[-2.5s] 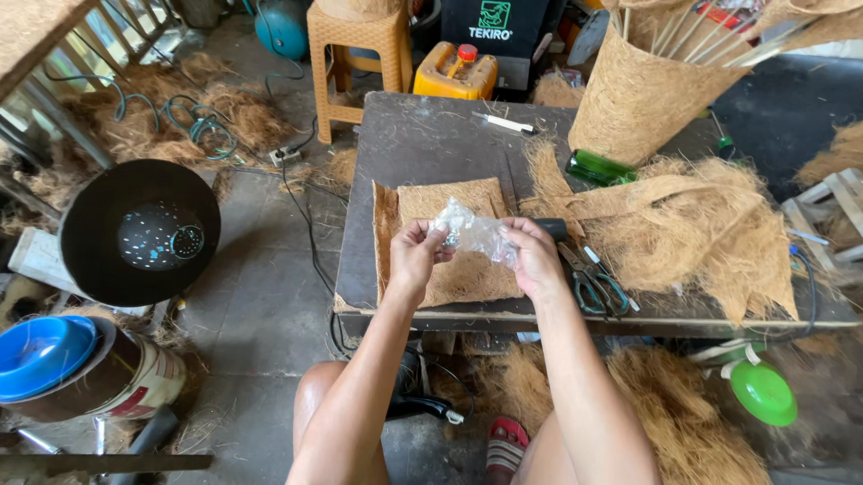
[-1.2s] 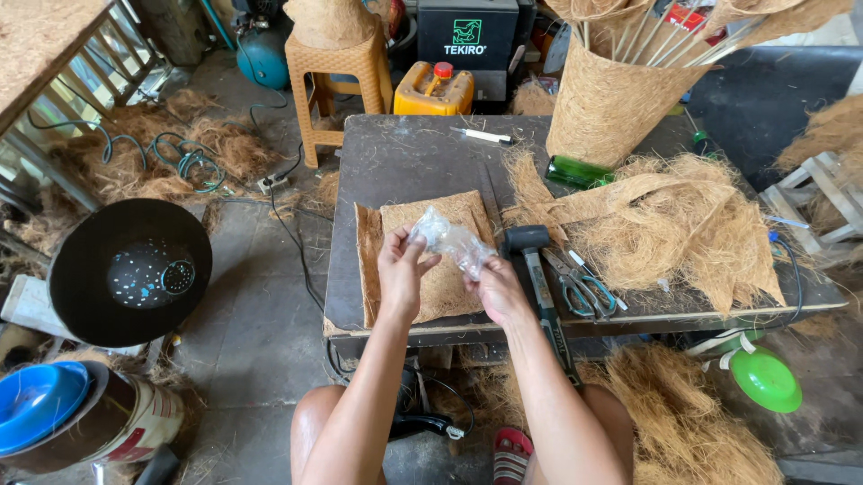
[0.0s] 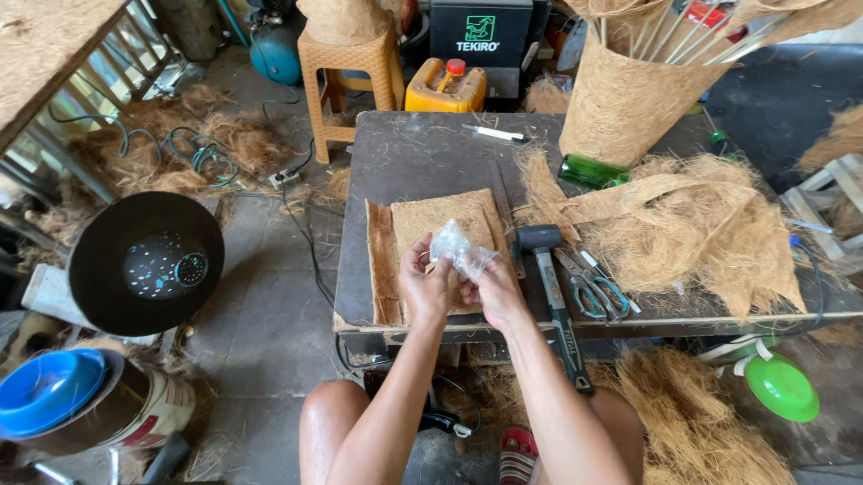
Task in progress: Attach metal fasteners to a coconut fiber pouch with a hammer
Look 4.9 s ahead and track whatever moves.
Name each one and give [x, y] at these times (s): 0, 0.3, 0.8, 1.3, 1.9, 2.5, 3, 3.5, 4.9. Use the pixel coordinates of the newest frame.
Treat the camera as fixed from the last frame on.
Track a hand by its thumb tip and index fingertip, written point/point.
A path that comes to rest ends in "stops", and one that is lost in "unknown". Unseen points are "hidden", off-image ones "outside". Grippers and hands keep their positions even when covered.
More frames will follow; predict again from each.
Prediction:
clear plastic bag of fasteners: [461, 252] [467, 256] [473, 260] [477, 262] [474, 261] [478, 261] [471, 241] [456, 238] [456, 238]
small metal fastener: hidden hidden hidden hidden hidden hidden [529, 267] [478, 272] [450, 259]
left hand: [452, 259]/[428, 237] [459, 262]/[441, 248] [461, 260]/[450, 260] [461, 256]/[448, 259] [455, 255]/[444, 260] [452, 266]/[454, 254] [461, 256]/[446, 236] [475, 273]/[482, 270] [434, 261]/[439, 254]
right hand: [459, 260]/[456, 267] [457, 266]/[459, 266] [462, 267]/[460, 263] [471, 271]/[469, 259] [465, 274]/[473, 253] [475, 269]/[478, 254] [523, 270]/[532, 261] [473, 279]/[475, 264] [456, 261]/[452, 257]

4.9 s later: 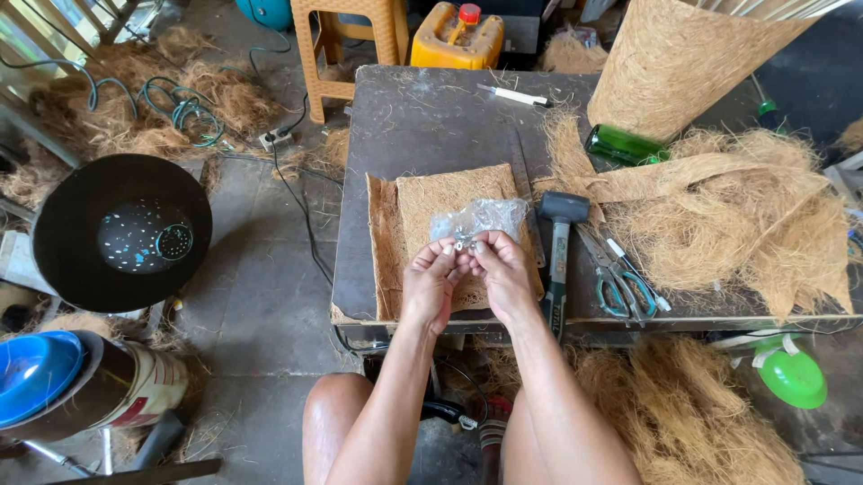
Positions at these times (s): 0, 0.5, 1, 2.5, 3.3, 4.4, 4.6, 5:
clear plastic bag of fasteners: [479, 220] [480, 223] [475, 224] [631, 231] stops
small metal fastener: [471, 244] hidden hidden hidden hidden [441, 248] stops
small metal fastener: [458, 245] [433, 251] [436, 250] hidden hidden hidden hidden hidden
left hand: [452, 247]/[458, 239] [426, 249]/[428, 241] [431, 251]/[433, 243] [444, 259]/[443, 258] [397, 240]/[399, 240] [420, 265]/[404, 221] [422, 267]/[408, 225] [421, 255]/[398, 229]
right hand: [477, 246]/[472, 242] [524, 230]/[514, 231] [513, 218]/[520, 219] [456, 262]/[446, 255] [474, 252]/[475, 257] [443, 248]/[437, 244] [440, 247]/[433, 242] [436, 248]/[430, 239]

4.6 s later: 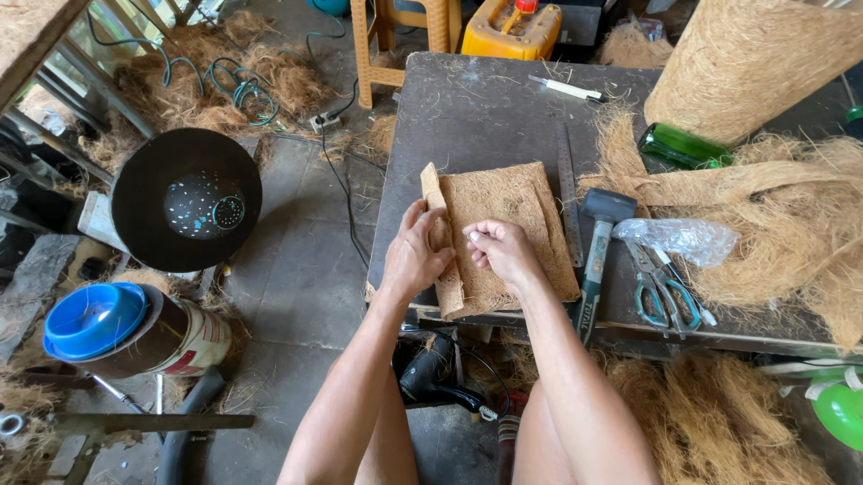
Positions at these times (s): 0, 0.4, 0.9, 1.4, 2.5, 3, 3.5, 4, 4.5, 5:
coconut fiber pouch: [496, 238] [495, 239] [490, 237] [490, 237] [484, 236] [481, 236] [473, 243] [464, 281] [471, 267] [467, 266]
small metal fastener: [475, 236] [471, 238] [505, 221] [494, 228] [474, 235] [454, 240] [419, 237] [492, 191] [500, 199] [475, 192]
left hand: [455, 255]/[445, 213] [455, 243]/[435, 216] [439, 245]/[429, 230] [431, 245]/[429, 232] [426, 247]/[422, 233] [418, 245]/[417, 232] [410, 253]/[415, 238] [440, 204]/[450, 196] [450, 186]/[456, 171] [451, 195]/[457, 187]
right hand: [475, 237]/[468, 232] [470, 238]/[465, 229] [507, 226]/[504, 221] [503, 230]/[493, 227] [472, 235]/[467, 220] [452, 243]/[452, 220] [419, 238]/[411, 220] [491, 192]/[484, 177] [500, 200]/[494, 185] [478, 196]/[474, 173]

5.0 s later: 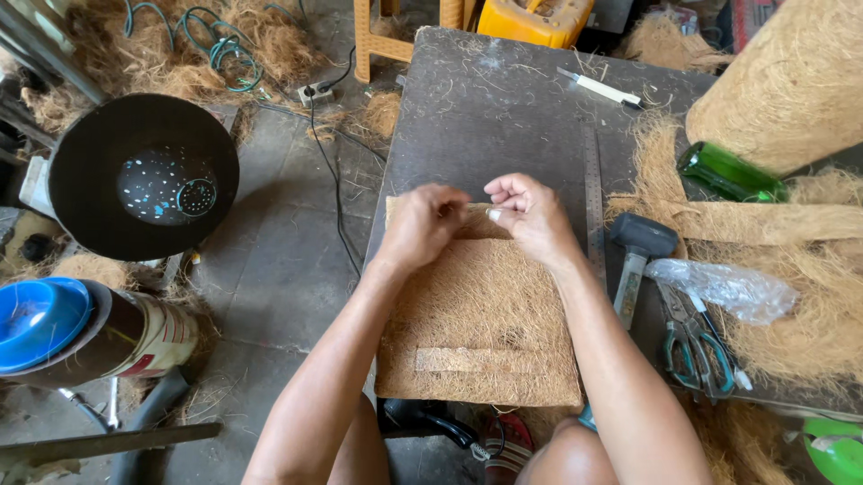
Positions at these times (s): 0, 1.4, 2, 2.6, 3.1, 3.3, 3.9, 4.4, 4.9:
small metal fastener: [492, 212] hidden [472, 237] [514, 208] [547, 175] [543, 177] [488, 216] [477, 217] [478, 218]
left hand: [464, 214]/[471, 204] [468, 219]/[471, 210] [460, 218]/[469, 210] [456, 212]/[470, 204] [449, 157]/[459, 181] [462, 178]/[463, 188] [476, 211]/[477, 210] [472, 216]/[476, 211] [469, 218]/[473, 213]
right hand: [495, 217]/[492, 189] [493, 225]/[482, 221] [480, 239]/[470, 234] [513, 206]/[520, 203] [556, 173]/[547, 169] [551, 171]/[537, 172] [489, 214]/[482, 210] [484, 215]/[475, 214] [484, 215]/[476, 216]

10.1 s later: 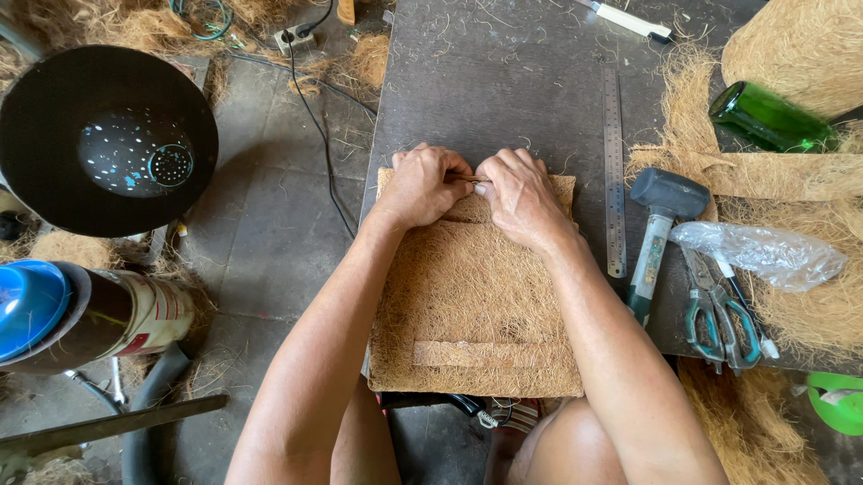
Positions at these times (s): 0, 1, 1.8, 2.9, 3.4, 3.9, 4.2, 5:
small metal fastener: hidden hidden hidden [476, 196] [531, 146] [506, 166] [489, 186] [476, 184]
left hand: [468, 186]/[470, 180] [463, 185]/[468, 182] [463, 186]/[466, 178] [448, 159]/[464, 159] [437, 158]/[458, 155] [465, 177]/[471, 167] [468, 181]/[475, 178] [464, 178]/[469, 163]
right hand: [479, 183]/[481, 181] [480, 183]/[482, 185] [481, 181]/[478, 182] [480, 191]/[470, 186] [529, 140]/[526, 141] [506, 165]/[509, 164] [486, 184]/[478, 180] [476, 184]/[476, 180]

